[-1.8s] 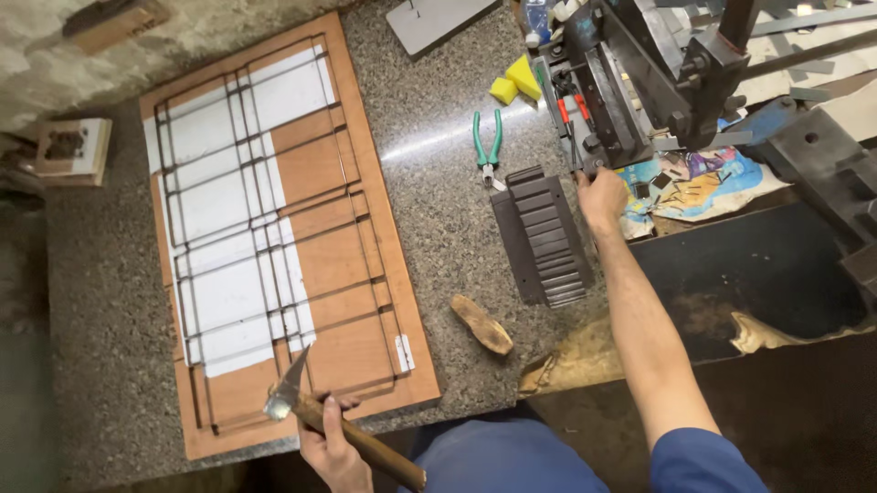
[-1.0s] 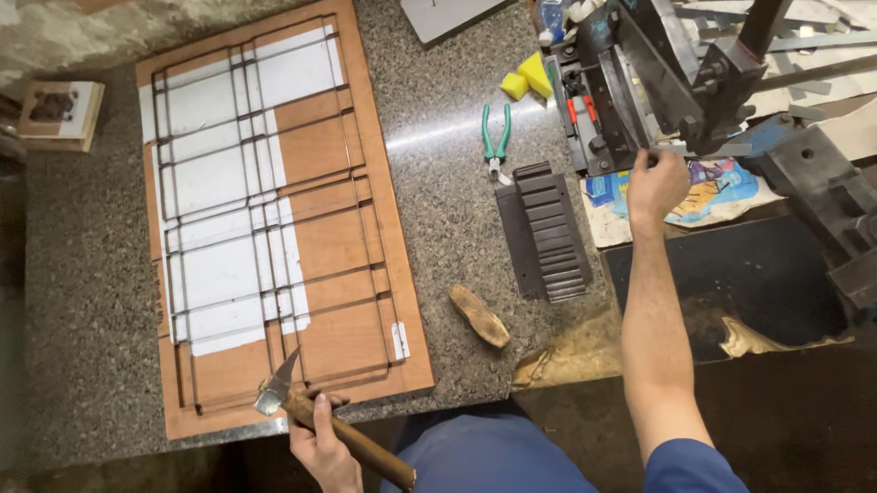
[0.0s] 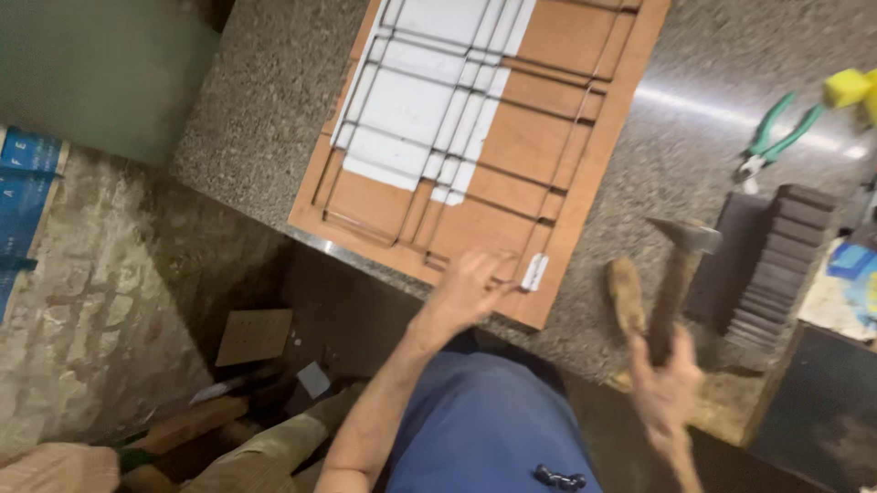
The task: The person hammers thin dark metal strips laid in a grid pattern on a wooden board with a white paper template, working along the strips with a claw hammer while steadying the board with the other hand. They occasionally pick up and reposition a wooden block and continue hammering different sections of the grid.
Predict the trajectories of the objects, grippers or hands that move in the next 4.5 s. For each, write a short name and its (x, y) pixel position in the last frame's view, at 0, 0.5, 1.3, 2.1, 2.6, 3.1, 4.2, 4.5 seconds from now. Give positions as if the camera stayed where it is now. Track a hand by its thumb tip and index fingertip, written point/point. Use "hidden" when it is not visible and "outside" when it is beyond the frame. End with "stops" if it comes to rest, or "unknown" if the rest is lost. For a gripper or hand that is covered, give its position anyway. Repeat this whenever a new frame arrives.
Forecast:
hammer with wooden handle: (674, 288) (562, 365) (507, 393) (483, 398) (449, 364) (441, 346) (403, 314) (454, 378)
left hand: (510, 291)/(510, 256) (464, 305)/(475, 269) (390, 228)/(392, 211) (389, 219)/(390, 212) (374, 218)/(374, 206) (324, 197)/(318, 180) (306, 205)/(306, 193) (396, 246)/(400, 230)
right hand: (639, 342)/(663, 328) (528, 379)/(576, 373) (480, 421)/(514, 404) (468, 424)/(485, 399) (441, 378)/(449, 354) (439, 364)/(439, 340) (408, 350)/(410, 311) (441, 402)/(459, 377)

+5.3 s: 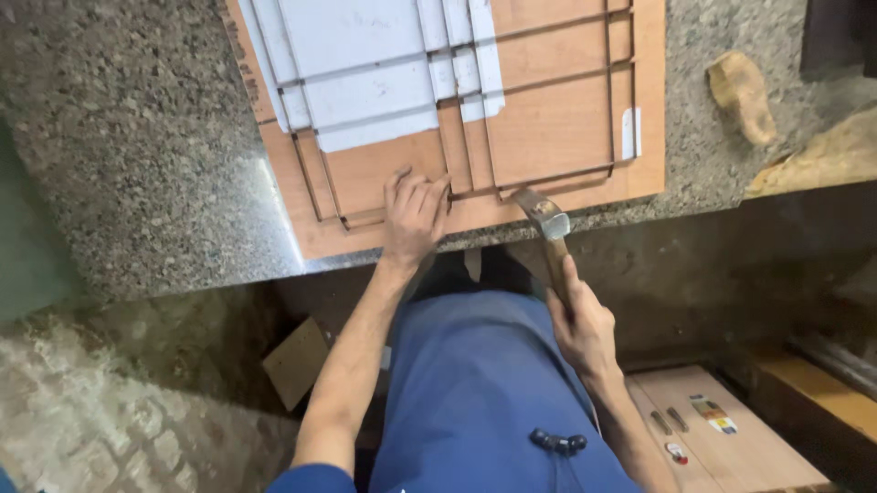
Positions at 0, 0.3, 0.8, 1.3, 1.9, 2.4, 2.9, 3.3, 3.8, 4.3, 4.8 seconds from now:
hammer with wooden handle: (555, 253) (559, 237) (623, 172) (642, 194) (560, 111) outside (633, 43) outside outside outside outside
left hand: (445, 193)/(445, 176) (439, 196)/(437, 182) (421, 179)/(420, 168) (419, 87)/(402, 55) (408, 85)/(396, 57) (407, 84)/(395, 57) (386, 2)/outside outside outside stops
right hand: (555, 301)/(577, 261) (559, 282)/(582, 241) (591, 200)/(636, 160) (612, 229)/(659, 193) (551, 158)/(579, 106) (560, 38)/outside (625, 95)/(667, 30) outside outside outside outside

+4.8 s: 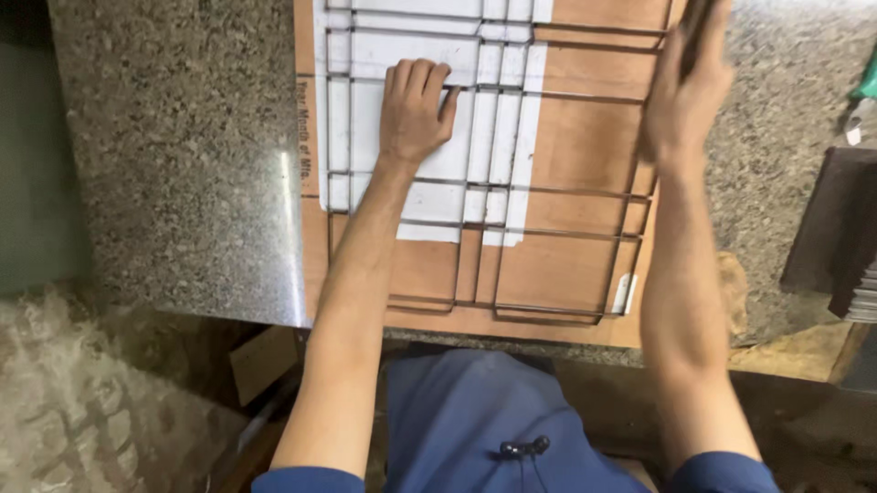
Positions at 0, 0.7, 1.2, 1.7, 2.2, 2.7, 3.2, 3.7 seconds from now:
hammer with wooden handle: (695, 21) (649, 1) outside outside outside outside outside outside
left hand: (455, 92)/(447, 70) (459, 94)/(449, 71) (457, 92)/(443, 57) (462, 92)/(438, 49) (465, 92)/(441, 52) (464, 98)/(442, 56) (460, 89)/(439, 48) (461, 87)/(440, 47)
right hand: (683, 57)/(738, 13) (627, 67)/(665, 6) outside outside outside outside outside outside

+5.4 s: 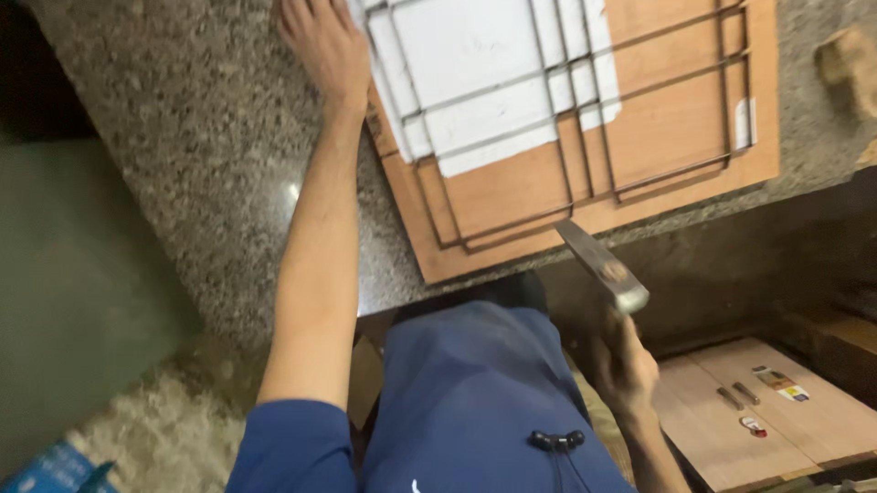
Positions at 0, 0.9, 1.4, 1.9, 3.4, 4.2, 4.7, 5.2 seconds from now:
hammer with wooden handle: (617, 308) (541, 306) (569, 223) (584, 242) (590, 93) outside outside outside
right hand: (597, 332)/(621, 305) (536, 329)/(538, 300) (556, 257)/(581, 217) (576, 279)/(602, 244) (570, 134)/(601, 76) (463, 49)/outside outside outside

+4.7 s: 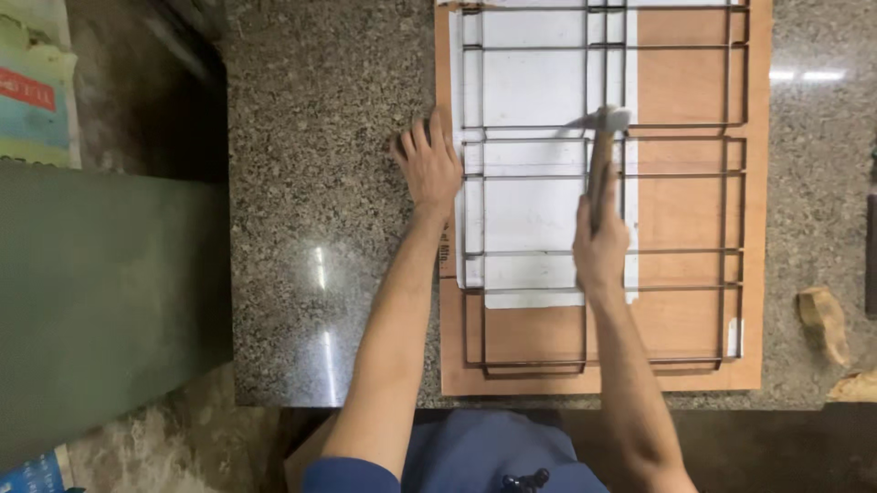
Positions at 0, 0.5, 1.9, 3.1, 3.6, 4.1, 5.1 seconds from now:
hammer with wooden handle: (602, 157) (606, 114) (543, 10) outside outside outside (806, 346)
right hand: (587, 205)/(620, 166) (579, 166)/(613, 122) (536, 65)/(557, 9) outside outside outside (766, 380)/(826, 355)

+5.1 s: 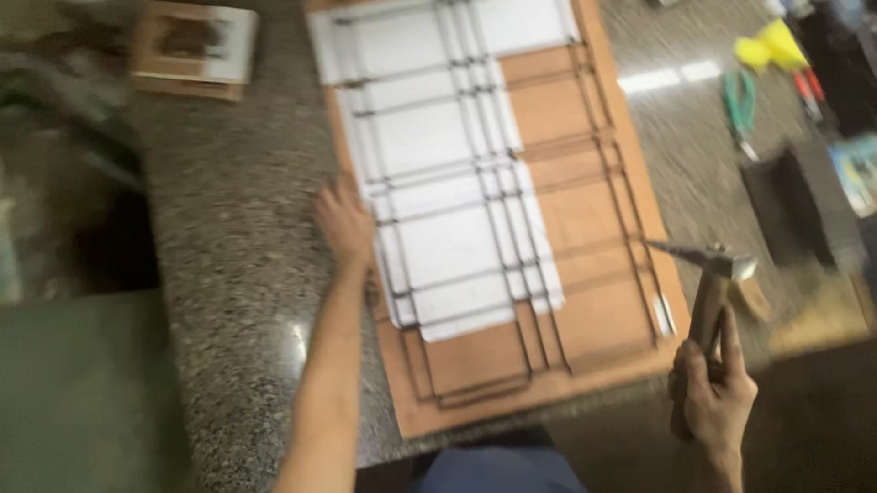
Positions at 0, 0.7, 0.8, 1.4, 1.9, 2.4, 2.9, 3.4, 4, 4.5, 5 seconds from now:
hammer with wooden handle: (710, 304) (726, 425) (727, 428) (736, 355) (739, 281) (683, 255) (614, 118) (655, 267) (752, 354) (730, 333) (728, 367)
wooden board with metal strip grid and white paper: (491, 162) (491, 162) (491, 162) (483, 175) (466, 185) (454, 218) (423, 215) (425, 209) (453, 227) stops
left hand: (356, 194)/(339, 172) (606, 380)/(603, 343) (612, 385)/(609, 346) (610, 374)/(600, 337) (513, 428)/(514, 392) (498, 469)/(465, 477) (437, 463)/(412, 465) (295, 455)/(272, 437) (421, 361)/(414, 345) (549, 293)/(543, 286) (552, 299)/(547, 295)
right hand: (688, 344)/(729, 307) (719, 466)/(746, 432) (726, 469)/(744, 430) (745, 398)/(755, 354) (759, 315)/(758, 276) (701, 285)/(696, 240) (625, 152)/(624, 111) (657, 302)/(669, 256) (738, 392)/(772, 355) (733, 373)/(756, 336) (726, 399)/(744, 366)

